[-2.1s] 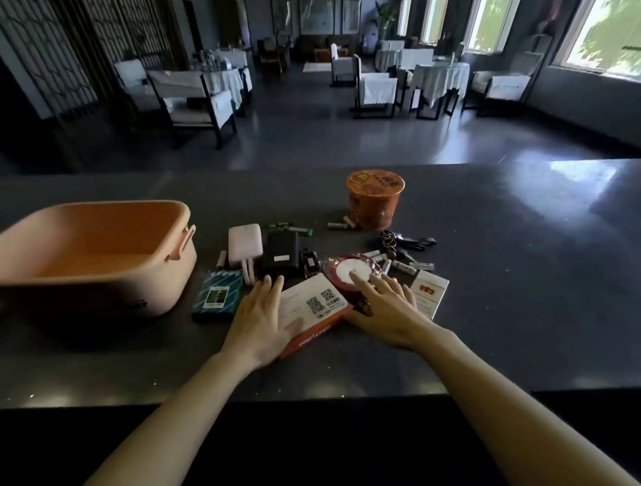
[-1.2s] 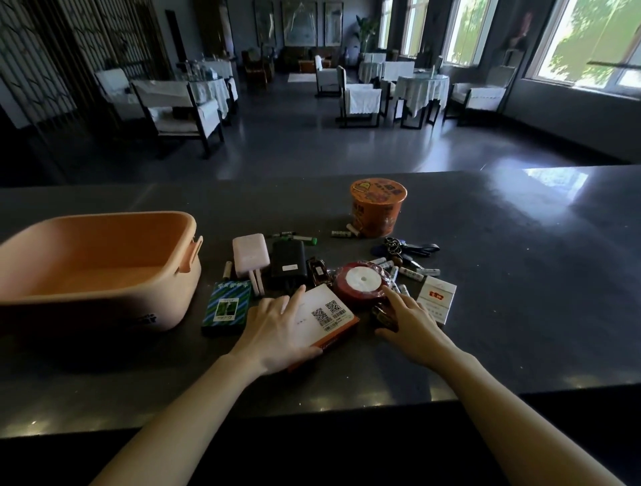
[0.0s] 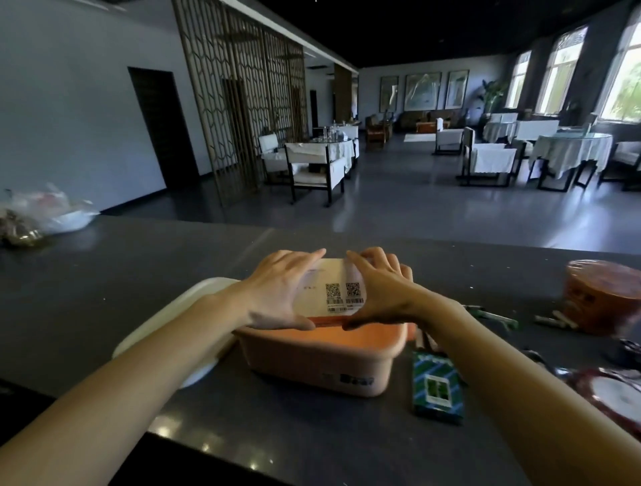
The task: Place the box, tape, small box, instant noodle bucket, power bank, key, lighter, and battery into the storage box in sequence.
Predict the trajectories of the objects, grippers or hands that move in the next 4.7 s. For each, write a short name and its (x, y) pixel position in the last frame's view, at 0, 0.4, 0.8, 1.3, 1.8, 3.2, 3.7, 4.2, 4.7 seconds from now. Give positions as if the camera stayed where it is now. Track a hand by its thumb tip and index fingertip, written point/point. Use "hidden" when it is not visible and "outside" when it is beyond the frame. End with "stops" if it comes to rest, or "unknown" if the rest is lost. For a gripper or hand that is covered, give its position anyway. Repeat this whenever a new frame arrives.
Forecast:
white and orange box with QR codes: (330, 291) (324, 307) (311, 322) (303, 321) stops
red tape roll with white center: (614, 399) (614, 399) (614, 399) (614, 399) (614, 399) (612, 396) (592, 343) (432, 281) (347, 300)
left hand: (320, 325)/(324, 243) (271, 278)/(260, 249) (268, 275)/(258, 255) (269, 279)/(260, 255) (299, 285)/(297, 253) (509, 393)/(475, 347) (486, 361)/(453, 319) (328, 287)/(307, 256) (280, 292)/(272, 265)
right hand: (340, 325)/(345, 248) (328, 327)/(349, 287) (320, 339)/(336, 300) (314, 330)/(330, 292) (353, 290)/(374, 257) (596, 422)/(615, 363) (576, 366)/(595, 308) (416, 305)/(441, 248) (327, 320)/(361, 277)

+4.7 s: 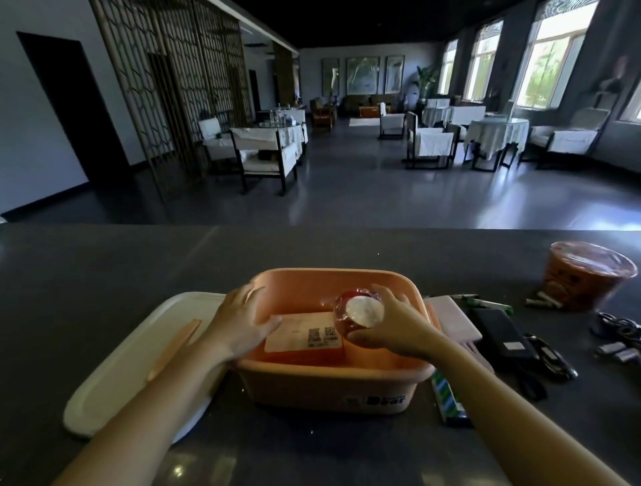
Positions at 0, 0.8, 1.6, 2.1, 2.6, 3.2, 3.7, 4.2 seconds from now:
red tape roll with white center: (362, 312) (367, 342) (374, 347) stops
small green and blue striped box: (449, 401) (449, 401) (449, 401) (449, 401) (449, 401) (449, 401) (456, 374) (520, 343)
left hand: (283, 311)/(265, 278) (283, 308)/(267, 276) (284, 308)/(266, 277) (435, 324)/(419, 282) (519, 383)/(492, 329) (484, 390)/(438, 337) (480, 392)/(438, 330) (541, 382)/(502, 291)
right hand: (346, 338)/(370, 282) (353, 359)/(359, 297) (308, 336)/(297, 322) (513, 307)/(504, 296) (596, 356)/(588, 343) (510, 340)/(513, 316) (486, 337)/(499, 306) (520, 303)/(507, 296)

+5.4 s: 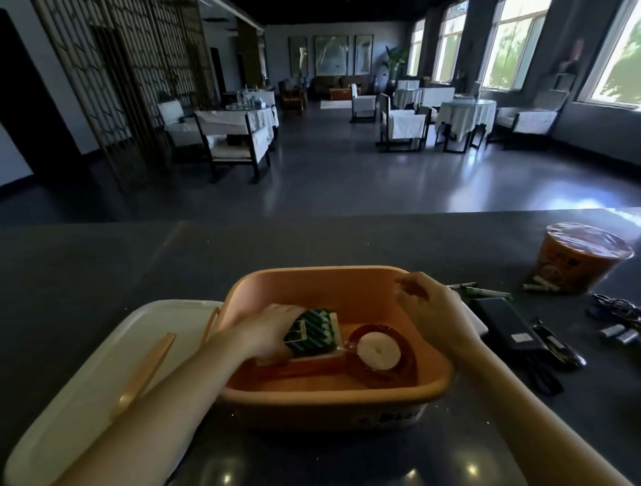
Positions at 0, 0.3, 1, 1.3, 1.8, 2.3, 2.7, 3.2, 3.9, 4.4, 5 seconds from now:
small green and blue striped box: (309, 333) (300, 326) (295, 331) stops
orange instant noodle bucket: (579, 258) (579, 258) (579, 258) (571, 256) (555, 259) (548, 250) (466, 213) (326, 310) (296, 340) (299, 340) (325, 335)
left hand: (299, 348)/(310, 311) (294, 339)/(296, 313) (457, 295)/(419, 265) (517, 285)/(478, 256) (540, 268)/(504, 243) (534, 266)/(499, 235) (412, 259)/(380, 225) (256, 291)/(236, 263) (251, 287)/(245, 267) (256, 286)/(252, 269) (258, 285)/(256, 269)
right hand: (397, 286)/(394, 280) (396, 286)/(396, 275) (571, 269)/(583, 250) (606, 257)/(623, 232) (566, 263)/(573, 232) (577, 243)/(581, 224) (494, 215)/(502, 181) (320, 321)/(330, 277) (290, 321)/(305, 290) (297, 322)/(307, 293) (325, 316)/(327, 290)

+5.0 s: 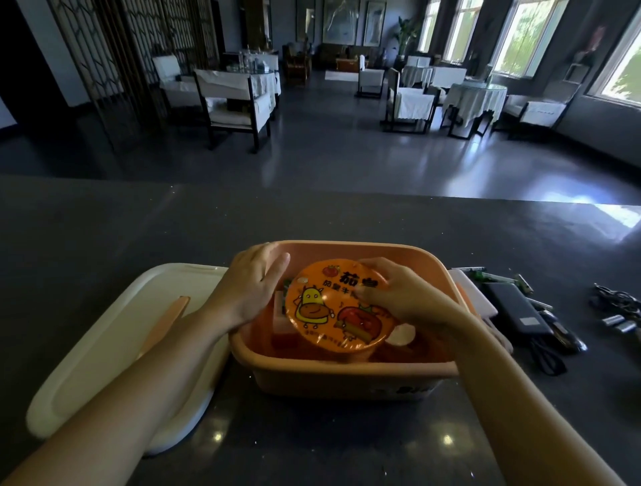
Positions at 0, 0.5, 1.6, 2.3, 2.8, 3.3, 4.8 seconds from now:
red tape roll with white center: (401, 335) (401, 335) (395, 327) (402, 307) (316, 292) (303, 291) (303, 291)
orange instant noodle bucket: (340, 308) (437, 256) (499, 248) (518, 264) (423, 265) (387, 284) (399, 291)
left hand: (287, 253)/(280, 237) (354, 290)/(336, 250) (407, 329)/(406, 272) (410, 335)/(419, 267) (324, 321)/(325, 255) (311, 254)/(295, 229) (493, 265)/(467, 239)
right hand: (352, 288)/(352, 263) (465, 232)/(471, 216) (547, 227)/(535, 214) (569, 242)/(556, 228) (456, 238)/(457, 222) (410, 264)/(414, 251) (577, 305)/(579, 293)

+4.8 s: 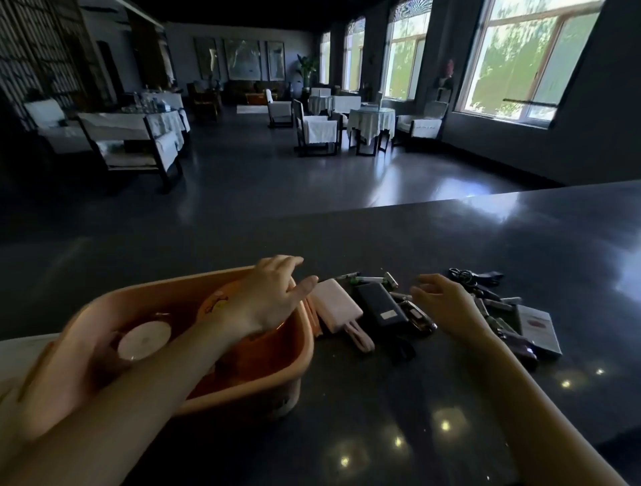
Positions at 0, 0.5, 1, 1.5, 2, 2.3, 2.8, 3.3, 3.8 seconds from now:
black power bank with strap: (380, 306) (380, 306) (375, 298) (381, 296) (381, 292) (400, 270) (402, 233) (219, 292) (134, 356)
pink power bank with strap: (334, 304) (334, 304) (334, 304) (345, 298) (345, 300) (346, 300) (338, 223) (82, 248) (66, 254)
left hand: (317, 273)/(304, 252) (361, 278)/(331, 257) (361, 284)/(328, 248) (350, 317)/(325, 270) (354, 314)/(324, 269) (356, 320)/(317, 290) (356, 254)/(291, 193) (121, 276)/(48, 200) (102, 289)/(57, 210)
right hand: (409, 291)/(412, 280) (388, 303)/(385, 280) (367, 308)/(374, 264) (371, 315)/(381, 261) (370, 309)/(385, 264) (388, 282)/(404, 239) (390, 251)/(397, 198) (224, 318)/(194, 260) (151, 384)/(128, 335)

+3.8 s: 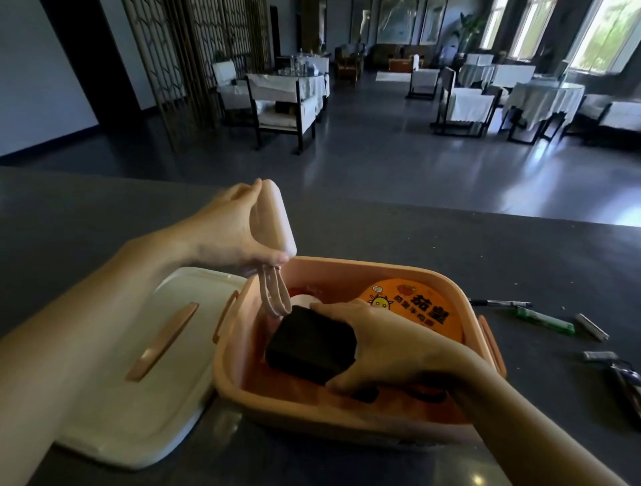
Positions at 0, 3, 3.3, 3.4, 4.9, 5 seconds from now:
black power bank with strap: (316, 349) (301, 374) stops
pink power bank with strap: (272, 223) (303, 330) (312, 307) (319, 306) hidden (333, 380)
right hand: (323, 380)/(303, 317) (324, 293)/(315, 268) (342, 298)/(339, 282) (345, 301)/(344, 283) unknown

